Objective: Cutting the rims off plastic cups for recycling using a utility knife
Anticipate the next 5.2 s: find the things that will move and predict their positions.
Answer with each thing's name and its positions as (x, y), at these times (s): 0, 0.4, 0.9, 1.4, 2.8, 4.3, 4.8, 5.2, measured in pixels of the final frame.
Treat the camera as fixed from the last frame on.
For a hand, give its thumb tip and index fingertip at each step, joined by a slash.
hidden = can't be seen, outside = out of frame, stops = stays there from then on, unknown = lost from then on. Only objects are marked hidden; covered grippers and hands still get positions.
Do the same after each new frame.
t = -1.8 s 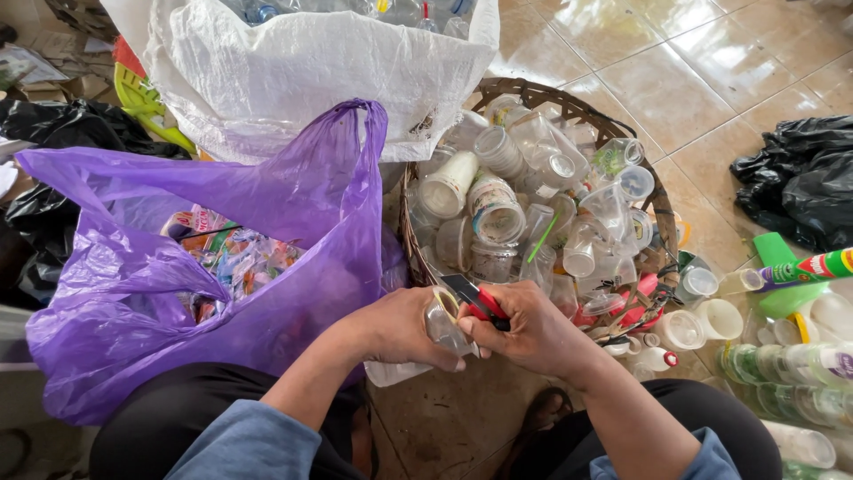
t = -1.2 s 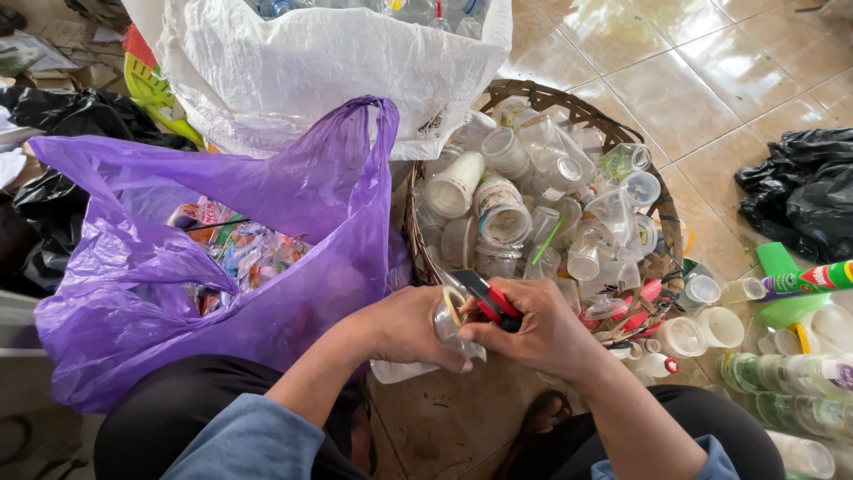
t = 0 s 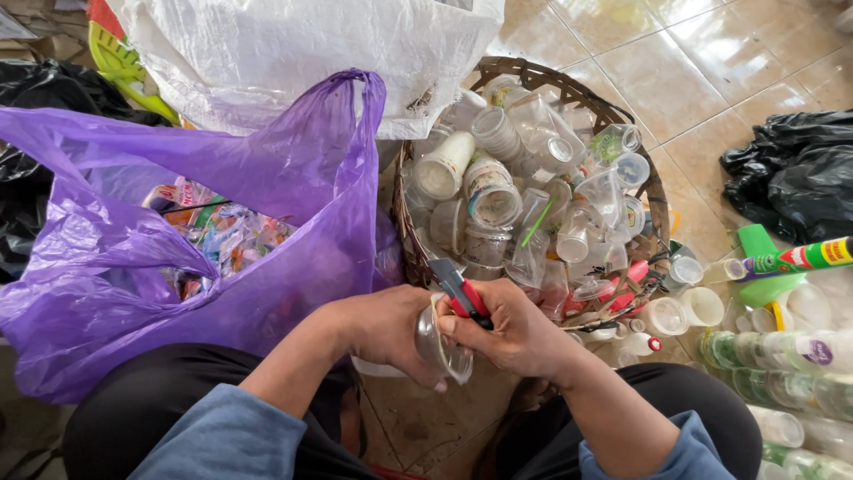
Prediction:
clear plastic cup: (437, 341) (447, 353) (442, 329) (457, 338) (454, 309) (454, 268) (442, 254) (445, 263)
red and black utility knife: (464, 295) (495, 278) (520, 246) (425, 193) (265, 147) (568, 250) (519, 296) (509, 298)
thin plastic rim strip: hidden (459, 305) (484, 271) (392, 227) (246, 186) hidden hidden hidden
left hand: (437, 397)/(442, 346) (431, 406)/(447, 362) (439, 370)/(451, 314) (435, 381)/(466, 313) (431, 356)/(449, 295) (472, 307)/(463, 231) (467, 295)/(441, 234) (468, 304)/(442, 250)
right hand: (437, 323)/(453, 336) (477, 304)/(478, 305) (510, 268)/(513, 266) (395, 215)/(415, 214) (274, 187)/(241, 140) (514, 265)/(519, 237) (487, 291)/(485, 272) (486, 307)/(491, 282)

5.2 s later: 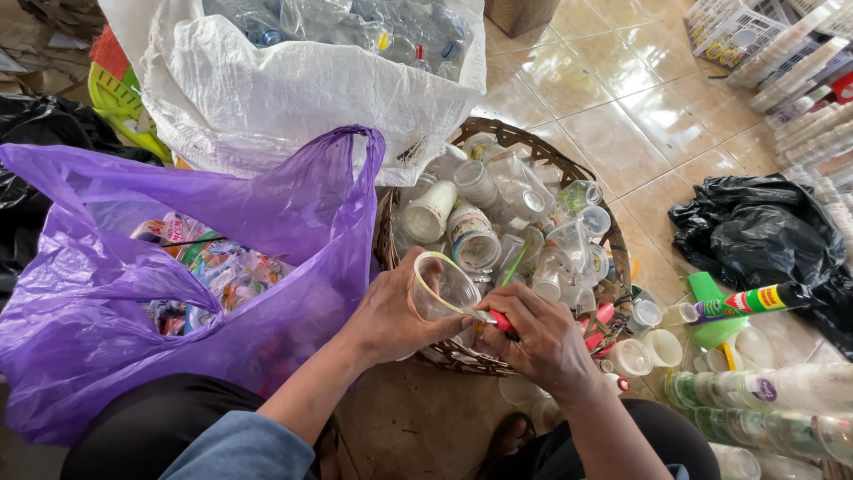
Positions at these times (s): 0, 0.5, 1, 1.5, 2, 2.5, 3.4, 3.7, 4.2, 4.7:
clear plastic cup: (441, 289) (446, 304) (461, 291) (458, 289) (454, 285) (451, 350) (448, 277) (450, 277) (447, 280) (454, 296)
red and black utility knife: (500, 321) (504, 313) (515, 296) (535, 288) (532, 288) (424, 231) (508, 231) (466, 272) (466, 276) (482, 267)
left hand: (463, 326)/(438, 277) (464, 341)/(448, 256) (462, 317)/(444, 314) (465, 315)/(442, 309) (448, 315)/(430, 314) (443, 371)/(436, 343) (445, 306)/(440, 275) (457, 301)/(438, 283) (466, 298)/(442, 287) (448, 301)/(440, 300)
right hand: (479, 330)/(483, 307) (481, 330)/(492, 342) (490, 303)/(489, 312) (508, 290)/(499, 296) (503, 293)/(500, 293) (388, 249)/(383, 243) (508, 244)/(501, 233) (462, 285)/(465, 271) (463, 287)/(473, 290) (460, 272)/(468, 257)

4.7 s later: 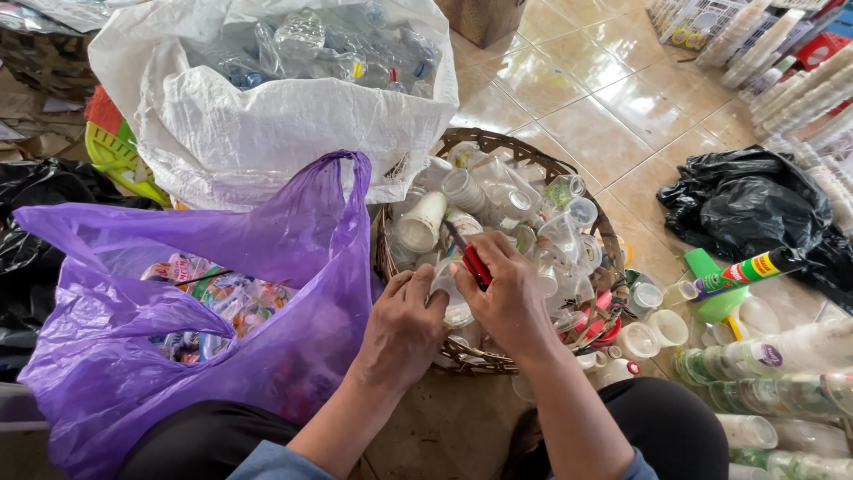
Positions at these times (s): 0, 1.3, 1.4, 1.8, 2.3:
clear plastic cup: (450, 292) (462, 313) (461, 316) (457, 319) (445, 313)
red and black utility knife: (472, 260) (505, 259) (499, 262) (483, 270) (496, 269)
left hand: (444, 297)/(437, 297) (441, 347)/(450, 316) (440, 349)/(453, 321) (450, 352)/(451, 320) (455, 345)/(425, 315)
right hand: (452, 267)/(458, 253) (482, 290)/(480, 255) (482, 292)/(487, 275) (472, 294)/(473, 253) (477, 296)/(471, 260)

